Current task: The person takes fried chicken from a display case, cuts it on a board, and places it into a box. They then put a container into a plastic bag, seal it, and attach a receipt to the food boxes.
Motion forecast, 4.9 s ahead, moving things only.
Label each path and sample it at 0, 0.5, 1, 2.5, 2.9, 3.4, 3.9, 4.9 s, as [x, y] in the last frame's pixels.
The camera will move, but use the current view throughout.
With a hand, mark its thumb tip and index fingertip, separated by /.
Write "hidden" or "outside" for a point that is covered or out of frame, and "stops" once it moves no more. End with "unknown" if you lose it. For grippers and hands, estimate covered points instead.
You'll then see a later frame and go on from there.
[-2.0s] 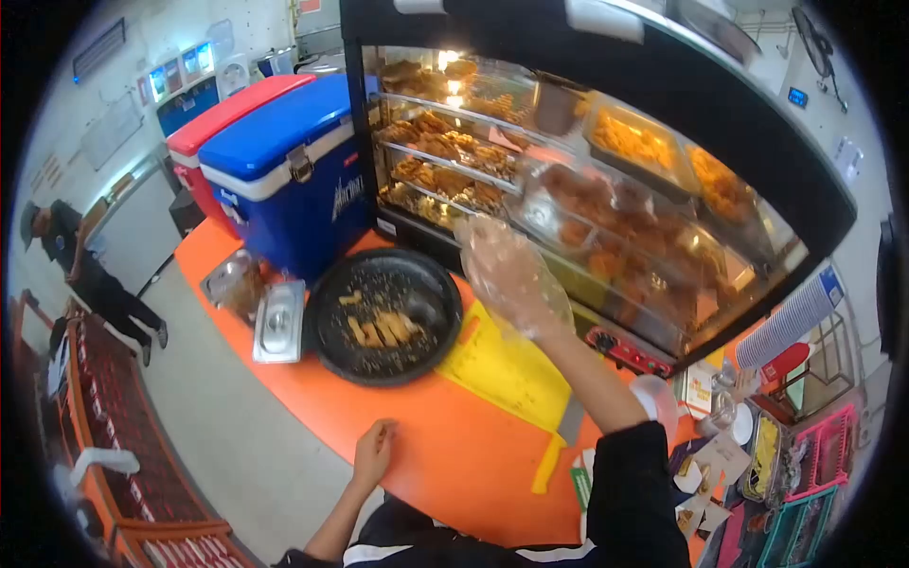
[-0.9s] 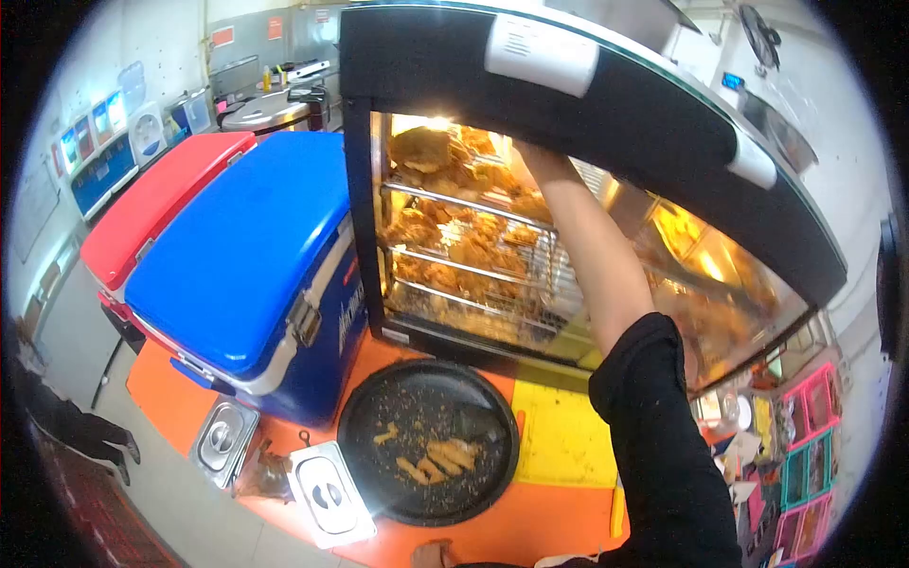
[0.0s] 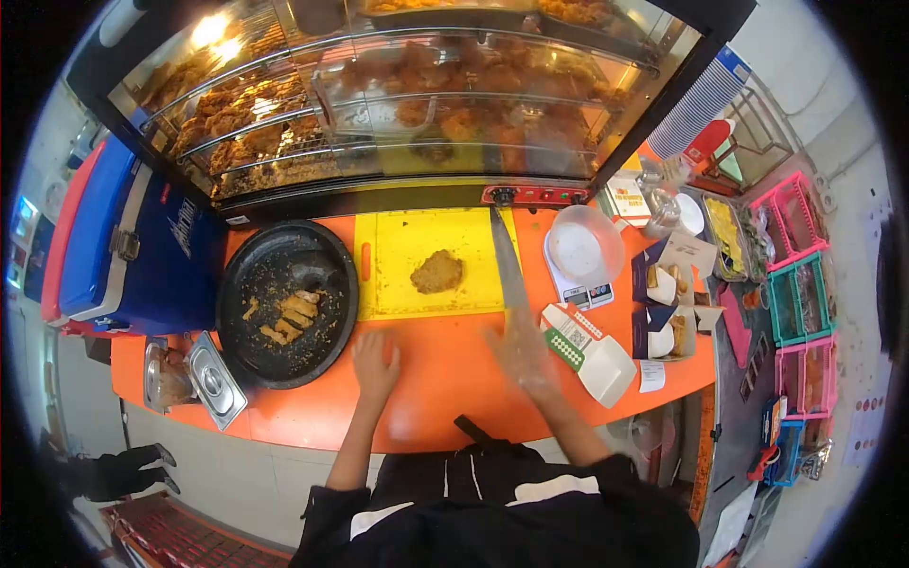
yellow-handled knife: [511, 281] [479, 279] [448, 277] [435, 290] [465, 274] [456, 277] [468, 271] [489, 273]
left hand: [392, 347]/[388, 335] [387, 234]/[388, 214] [423, 233]/[429, 222] [398, 237]/[394, 218] [428, 223]/[428, 203] [421, 226]/[422, 208] [430, 228]/[436, 218] [379, 256]/[374, 231]
right hand: [490, 315]/[502, 282] [507, 322]/[507, 315] [475, 293]/[472, 301] [450, 304]/[461, 305] [476, 285]/[488, 289] [465, 287]/[478, 291] [479, 283]/[491, 285] [501, 305]/[509, 301]

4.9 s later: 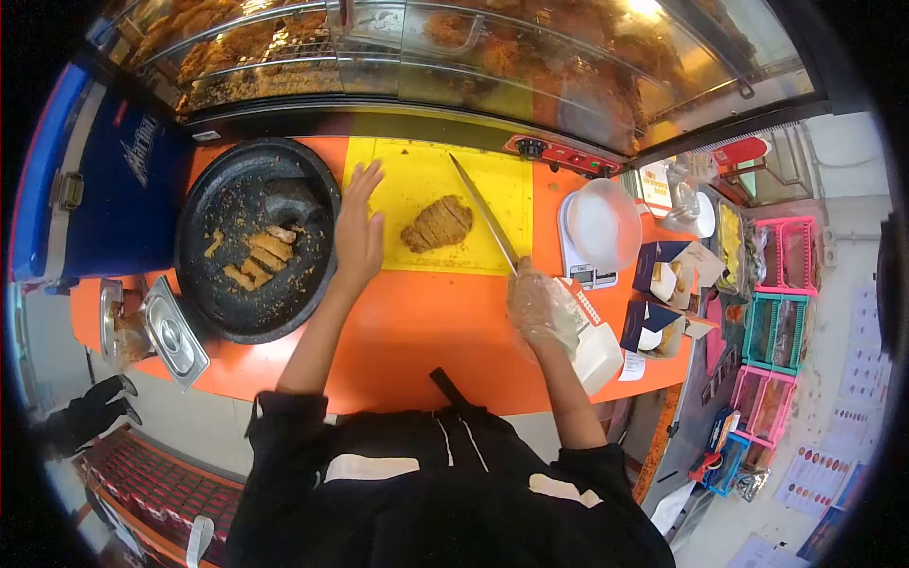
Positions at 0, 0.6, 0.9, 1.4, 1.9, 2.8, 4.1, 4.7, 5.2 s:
fried chicken cutlet: [438, 224] [427, 235] [442, 226] [519, 266] [597, 360] [624, 400] [644, 377] [713, 413] [715, 381]
yellow-handled knife: [497, 231] [493, 251] stops
white and green takeaway box: [591, 341] [591, 341] [591, 341] [591, 341] [585, 323] [626, 376] [638, 353] [713, 390] [710, 360]
left hand: [383, 209]/[380, 173] [302, 350]/[296, 326] [303, 348]/[299, 327] [328, 361]/[325, 342] [582, 362]/[578, 337] [527, 329]/[512, 284] [581, 361]/[574, 347] [690, 389]/[688, 381] [699, 365]/[705, 348]
right hand: [508, 275]/[517, 271] [403, 249]/[421, 212] [420, 231]/[434, 213] [514, 283]/[535, 251] [594, 369]/[605, 354] [498, 279]/[503, 240] [632, 370]/[630, 368] [689, 419]/[688, 412] [568, 477]/[557, 471]

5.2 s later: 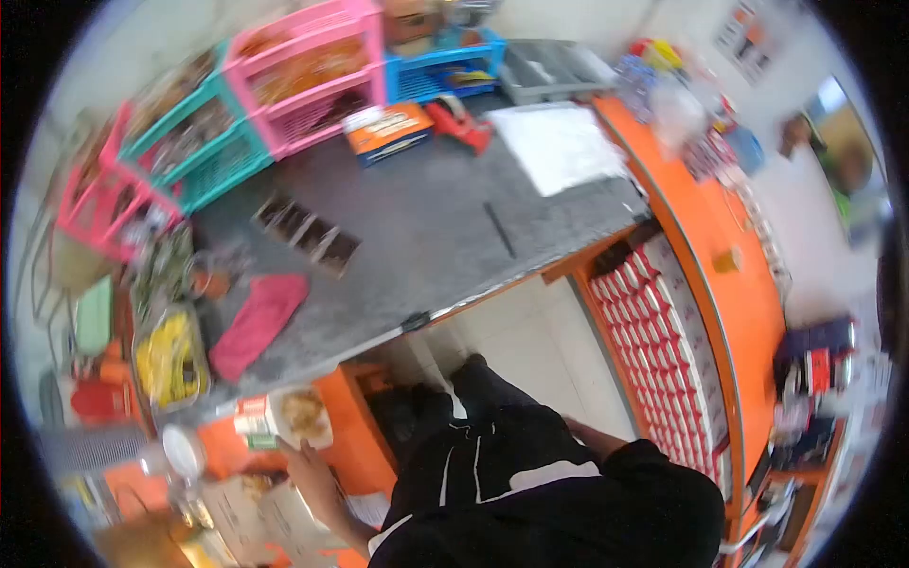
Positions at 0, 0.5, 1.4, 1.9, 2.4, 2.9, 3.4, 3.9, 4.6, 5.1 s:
sealed plastic cup of drink: [727, 260] [727, 260] [634, 159] [497, 160] [502, 148] stops
clear plastic carrier bag: hidden hidden [570, 138] [570, 138] [569, 137] [641, 78] [573, 174] [444, 200] [415, 234] [451, 207]
left hand: [304, 441]/[278, 432] [424, 213]/[401, 203] [448, 193]/[429, 178] [507, 176]/[487, 151] [580, 153]/[576, 135] [583, 156]/[565, 129] [569, 186]/[564, 166] [385, 215]/[401, 171] [419, 233]/[409, 234] [406, 236]/[407, 245]
right hand: [537, 410]/[534, 413] [638, 270]/[636, 278] [634, 169]/[639, 137] [540, 128]/[538, 119] [585, 148]/[581, 149] [660, 44]/[655, 40] [586, 161]/[585, 171] [496, 144]/[465, 154] [447, 181]/[446, 191] [480, 152]/[493, 170]

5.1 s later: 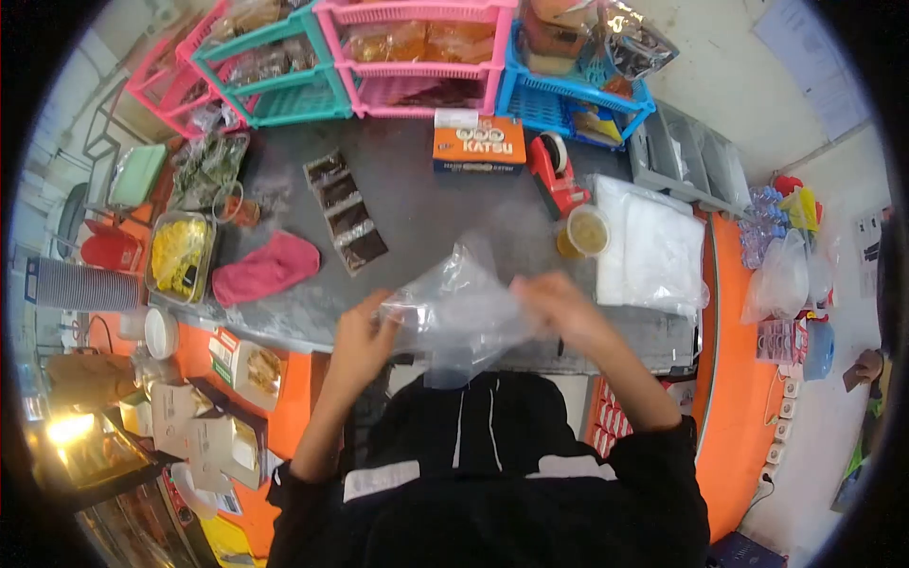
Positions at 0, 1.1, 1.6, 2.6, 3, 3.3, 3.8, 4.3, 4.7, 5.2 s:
clear plastic carrier bag: [457, 312] [467, 331] [463, 291] [509, 294] [503, 298] [495, 294] [489, 289] [499, 281] [488, 307] [485, 319]
small clear plastic packet: hidden hidden hidden [675, 148] [689, 149] [761, 158] [723, 204] [751, 202] [491, 332] hidden
wrapped black plastic cutlery: hidden hidden hidden hidden hidden hidden [709, 183] [759, 215] [473, 333] hidden
left hand: [396, 314]/[391, 326] [400, 383]/[377, 375] [413, 308]/[409, 305] [518, 329]/[464, 278] [497, 312]/[472, 272] [490, 299]/[464, 265] [452, 332]/[446, 328] [468, 320]/[424, 293] [453, 340]/[410, 307] [501, 363]/[503, 336]
right hand: [525, 270]/[528, 297] [527, 277]/[533, 269] [486, 327]/[494, 294] [678, 161]/[684, 164] [712, 147]/[709, 150] [749, 151]/[751, 155] [711, 180]/[713, 186] [789, 230]/[775, 209] [512, 341]/[506, 329] [483, 203]/[486, 201]

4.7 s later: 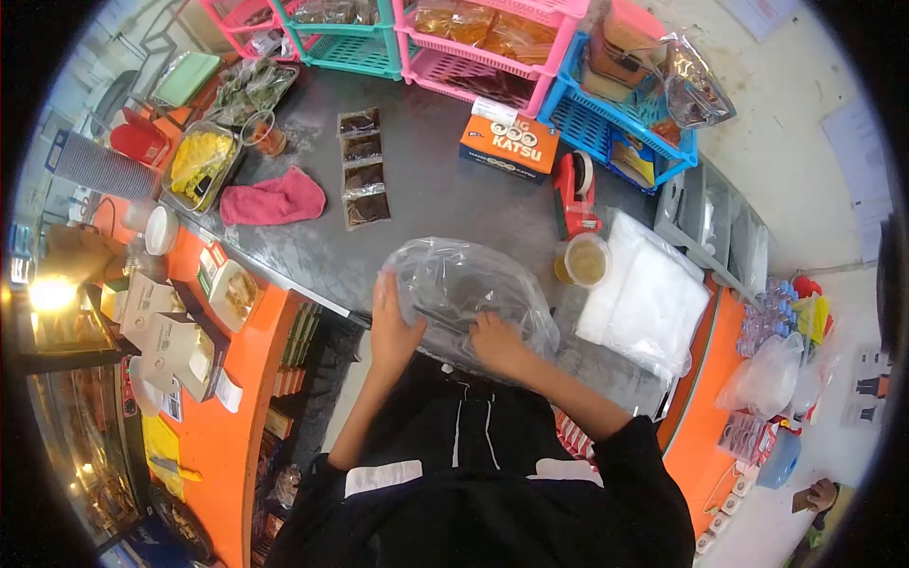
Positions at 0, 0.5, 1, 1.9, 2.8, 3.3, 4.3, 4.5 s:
clear plastic carrier bag: [466, 301] [460, 312] [453, 310] [447, 314] [457, 328] [427, 308] [501, 331] [469, 332]
orange katsu box with receipt: [508, 141] [508, 141] [508, 136] [463, 196] [457, 327] [455, 311] [455, 318] [458, 308]
left hand: [419, 321]/[388, 276] [460, 359]/[470, 334] [456, 346]/[461, 332] [434, 363]/[445, 339] [383, 321]/[377, 293] [366, 346]/[374, 276] [419, 305]/[410, 288] [423, 301]/[419, 290]
right hand: [478, 342]/[476, 329] [488, 199]/[493, 198] [501, 120]/[510, 120] [476, 233]/[457, 172] [453, 361]/[438, 312] [448, 337]/[430, 297] [523, 370]/[559, 310] [456, 368]/[480, 295]

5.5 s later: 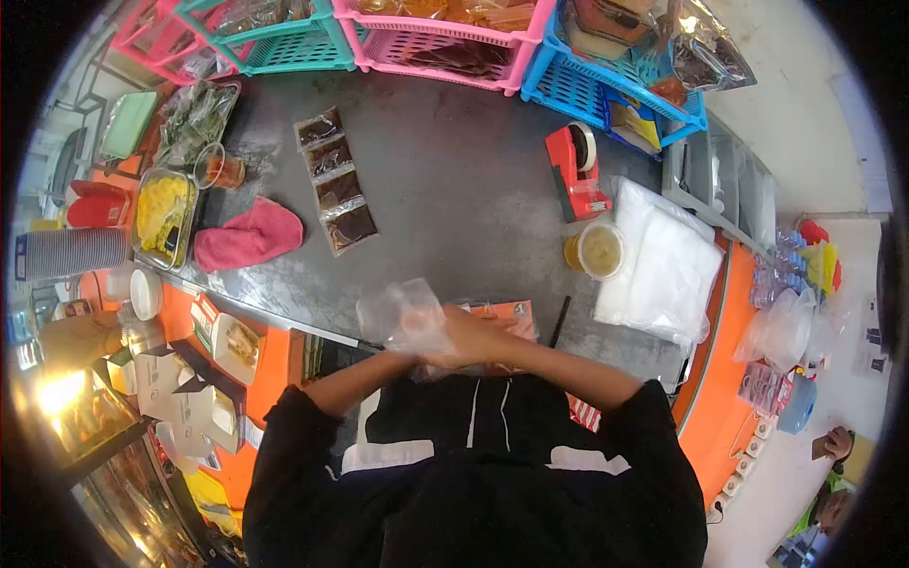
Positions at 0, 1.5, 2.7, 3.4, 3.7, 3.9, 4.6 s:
clear plastic carrier bag: [433, 325] [456, 336] [462, 238] [440, 249] [437, 252] [434, 252] [453, 291]
orange katsu box with receipt: [490, 324] [499, 274] [499, 274] [499, 274] [499, 274] [499, 274] [487, 284]
thin white zip tie: hidden [725, 148] [472, 280] [491, 261] [486, 267] [487, 266] [477, 283]
left hand: [471, 370]/[495, 339] [484, 326]/[476, 320] [461, 277]/[463, 262] [460, 268]/[453, 250] [462, 273]/[455, 254] [460, 272]/[452, 253] [458, 297]/[462, 283]
right hand: [415, 353]/[397, 315] [708, 155]/[708, 150] [479, 289]/[483, 283] [481, 267]/[479, 267] [470, 283]/[473, 291] [468, 280]/[472, 287] [477, 293]/[477, 286]

